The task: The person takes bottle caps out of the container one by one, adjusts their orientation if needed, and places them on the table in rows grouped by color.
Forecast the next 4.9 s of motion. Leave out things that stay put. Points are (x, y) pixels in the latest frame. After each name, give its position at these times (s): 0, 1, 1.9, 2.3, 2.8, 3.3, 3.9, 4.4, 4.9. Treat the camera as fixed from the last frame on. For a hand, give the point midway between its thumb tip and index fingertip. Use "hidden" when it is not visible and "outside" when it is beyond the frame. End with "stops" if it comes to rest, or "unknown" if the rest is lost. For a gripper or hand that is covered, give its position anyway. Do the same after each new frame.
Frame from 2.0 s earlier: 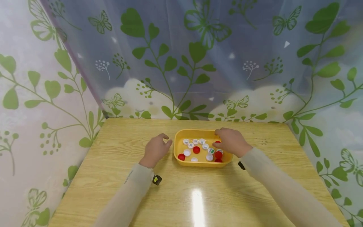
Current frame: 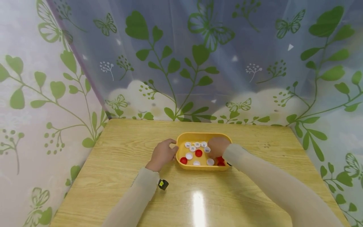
white bottle cap with green logo: hidden (209, 137) (198, 168) (194, 177) (191, 180) (190, 184) (185, 186) stops
right hand: (211, 151) (206, 139) (196, 167) (191, 175) (187, 178) (189, 183) (186, 184) (186, 184) (186, 168)

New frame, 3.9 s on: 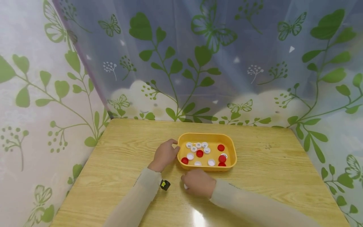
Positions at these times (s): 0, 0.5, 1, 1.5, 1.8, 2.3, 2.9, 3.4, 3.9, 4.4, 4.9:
white bottle cap with QR code: (207, 150) (207, 150) (207, 150) (207, 150) (207, 150) (207, 150) (206, 149) (206, 147) (207, 144) (207, 145) (205, 163)
right hand: (187, 184) (187, 184) (188, 168) (207, 136) (209, 139) (209, 146) (206, 148) (204, 147) (206, 145) (204, 146) (202, 163)

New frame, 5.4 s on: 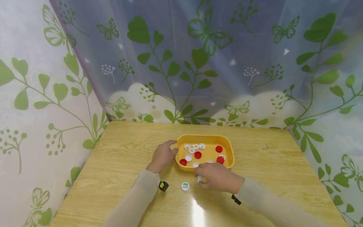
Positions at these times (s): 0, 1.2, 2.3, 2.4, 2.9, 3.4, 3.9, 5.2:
white bottle cap with QR code: (200, 178) (196, 185) stops
right hand: (197, 177) (195, 183) (196, 183) (198, 179) (210, 140) (205, 142) (203, 145) (204, 154)

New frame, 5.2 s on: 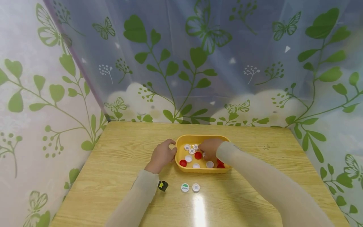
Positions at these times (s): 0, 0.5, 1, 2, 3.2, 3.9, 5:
white bottle cap with QR code: hidden (202, 150) (203, 145) (208, 187) stops
right hand: (204, 154) (203, 149) (203, 146) (206, 185) (205, 187) (208, 184) (208, 143)

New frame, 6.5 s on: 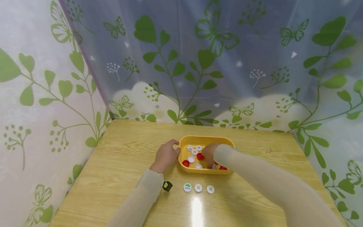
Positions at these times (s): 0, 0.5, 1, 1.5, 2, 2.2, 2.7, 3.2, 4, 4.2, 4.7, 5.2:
white bottle cap with dark lettering: (214, 166) (215, 166) (215, 165) (214, 163) (213, 161) (218, 173) (224, 189) stops
right hand: (207, 162) (209, 162) (210, 162) (209, 152) (210, 161) (215, 173) (221, 188) (221, 188) (220, 188) (220, 188) (220, 188) (214, 151)

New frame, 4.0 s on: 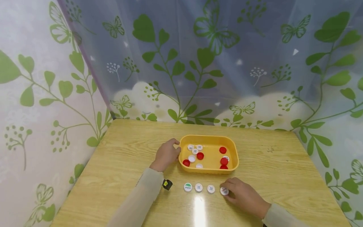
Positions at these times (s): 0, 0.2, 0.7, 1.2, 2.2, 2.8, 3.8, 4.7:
white bottle cap: (199, 166) (199, 166) (199, 166) (199, 166) (199, 166) (198, 166) (201, 159) (220, 150)
right hand: (220, 188) (220, 188) (220, 188) (214, 151) (198, 160) (198, 163) (200, 158) (218, 151)

